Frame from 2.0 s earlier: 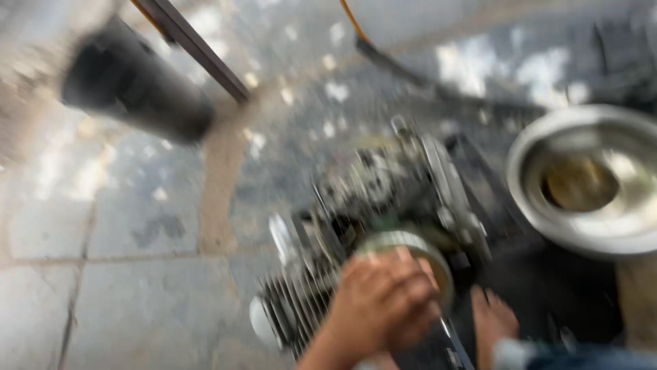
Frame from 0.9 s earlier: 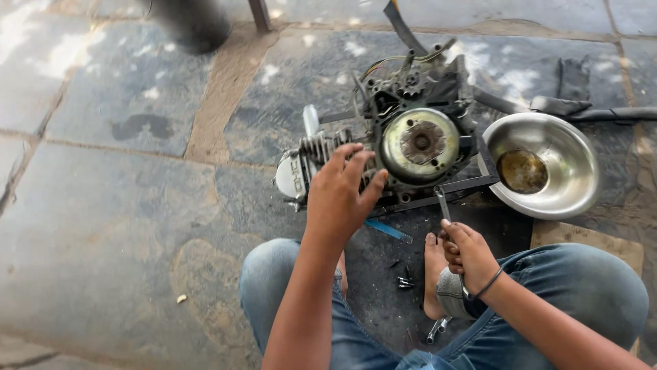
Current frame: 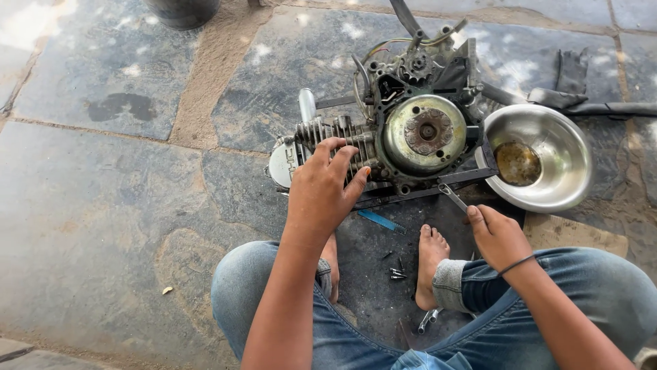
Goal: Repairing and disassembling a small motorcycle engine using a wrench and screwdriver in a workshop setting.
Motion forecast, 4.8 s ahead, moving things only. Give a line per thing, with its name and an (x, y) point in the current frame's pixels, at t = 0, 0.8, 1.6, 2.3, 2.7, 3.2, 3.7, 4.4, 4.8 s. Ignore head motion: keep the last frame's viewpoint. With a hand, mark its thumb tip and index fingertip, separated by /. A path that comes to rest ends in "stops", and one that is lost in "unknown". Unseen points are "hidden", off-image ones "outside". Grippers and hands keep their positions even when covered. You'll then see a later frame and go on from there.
silver ring wrench: (476, 216) (467, 210) (456, 222) (467, 221) (424, 250) (369, 222) (373, 220) (375, 222) (385, 227)
left hand: (366, 171)/(351, 150) (373, 181)/(359, 157) (381, 187)/(367, 160) (366, 179)/(359, 153) (356, 172)/(347, 149) (359, 171)/(352, 149) (355, 168)/(344, 142) (334, 151)/(315, 133) (333, 153)/(320, 139)
right hand: (470, 208)/(469, 217) (463, 202)/(467, 215) (470, 213)/(452, 232) (468, 224)/(459, 234) (428, 240)/(417, 240) (372, 214)/(367, 209) (376, 214)/(361, 222) (366, 255)/(376, 261) (375, 273)/(391, 266)

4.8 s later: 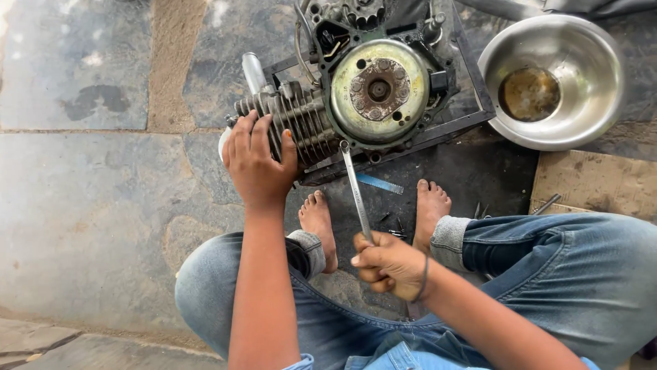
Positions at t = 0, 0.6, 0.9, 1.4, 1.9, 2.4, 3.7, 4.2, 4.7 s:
silver ring wrench: (360, 206) (358, 200) (354, 202) (337, 188) (380, 201) (345, 201) (384, 196) (383, 213) (350, 208)
left hand: (285, 130)/(267, 115) (286, 127)/(263, 112) (252, 123)/(226, 110) (276, 128)/(255, 113) (298, 133)/(261, 116) stops
right hand: (352, 259)/(371, 248) (358, 202)/(353, 211) (352, 192)/(342, 201) (342, 183)/(327, 200) (377, 204)/(377, 220) (348, 196)/(338, 218) (383, 190)/(383, 216) (388, 208)/(377, 222) (347, 225)/(339, 209)

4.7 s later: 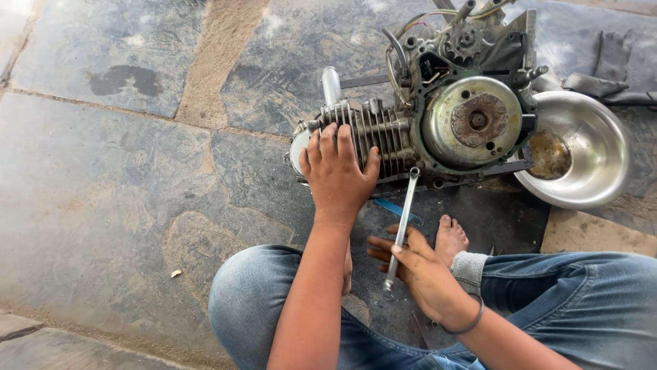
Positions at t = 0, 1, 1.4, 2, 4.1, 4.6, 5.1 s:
silver ring wrench: (401, 229) (411, 221) (418, 226) (419, 222) hidden hidden (325, 158)
right hand: (398, 245)/(387, 228) (404, 232)/(396, 226) (419, 238)/(407, 242) (422, 239)/(406, 245) (461, 107)/(470, 70) (458, 93)/(467, 60) (443, 98)/(468, 66)

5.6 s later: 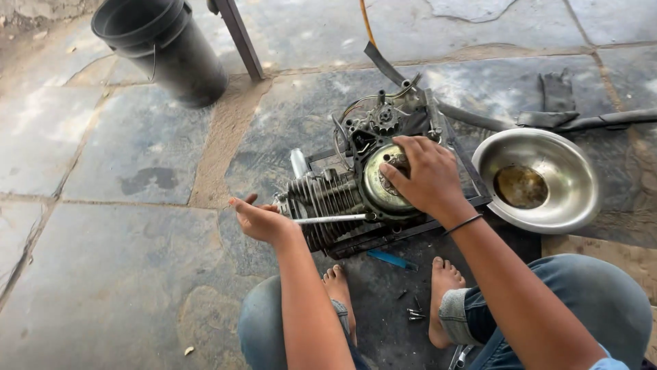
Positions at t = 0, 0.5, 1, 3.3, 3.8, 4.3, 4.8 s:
silver ring wrench: (321, 219) (323, 214) (326, 212) hidden (313, 223) (390, 239) (442, 216)
left hand: (229, 202)/(254, 197) (244, 199)/(253, 189) (252, 195)/(256, 193) unknown
right hand: (381, 166)/(398, 137) (386, 163)/(403, 135) (384, 162)/(400, 135) (399, 183)/(397, 157) unknown

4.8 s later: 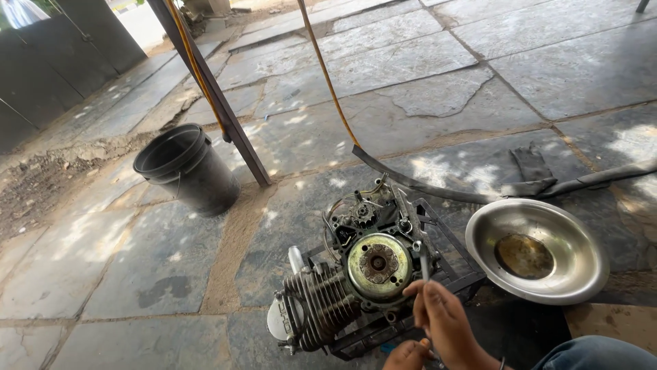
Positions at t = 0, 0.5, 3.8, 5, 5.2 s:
silver ring wrench: (430, 303) (475, 300) (474, 298) (474, 301) (476, 287)
left hand: (420, 340)/(425, 353) (405, 333)/(412, 344) (483, 330)/(475, 313) (404, 207)/(383, 196) (396, 213)/(384, 200)
right hand: (427, 287)/(406, 299) (483, 273)/(464, 281) (484, 316)/(502, 298) (490, 297)/(502, 296) (531, 253)/(527, 263)

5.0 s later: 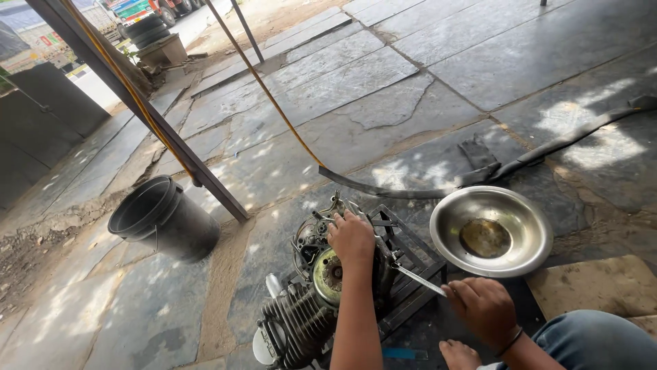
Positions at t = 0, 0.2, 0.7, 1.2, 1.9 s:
silver ring wrench: (435, 289) (438, 276) (436, 278) (416, 281) hidden
left hand: (360, 216)/(342, 209) (354, 222)/(343, 213) (357, 229)/(345, 220) (302, 307)/(285, 294) (272, 315)/(261, 308)
right hand: (447, 283)/(457, 280) (476, 236)/(476, 246) (461, 251)/(466, 261) (416, 282)/(440, 290) (421, 267)/(416, 263)

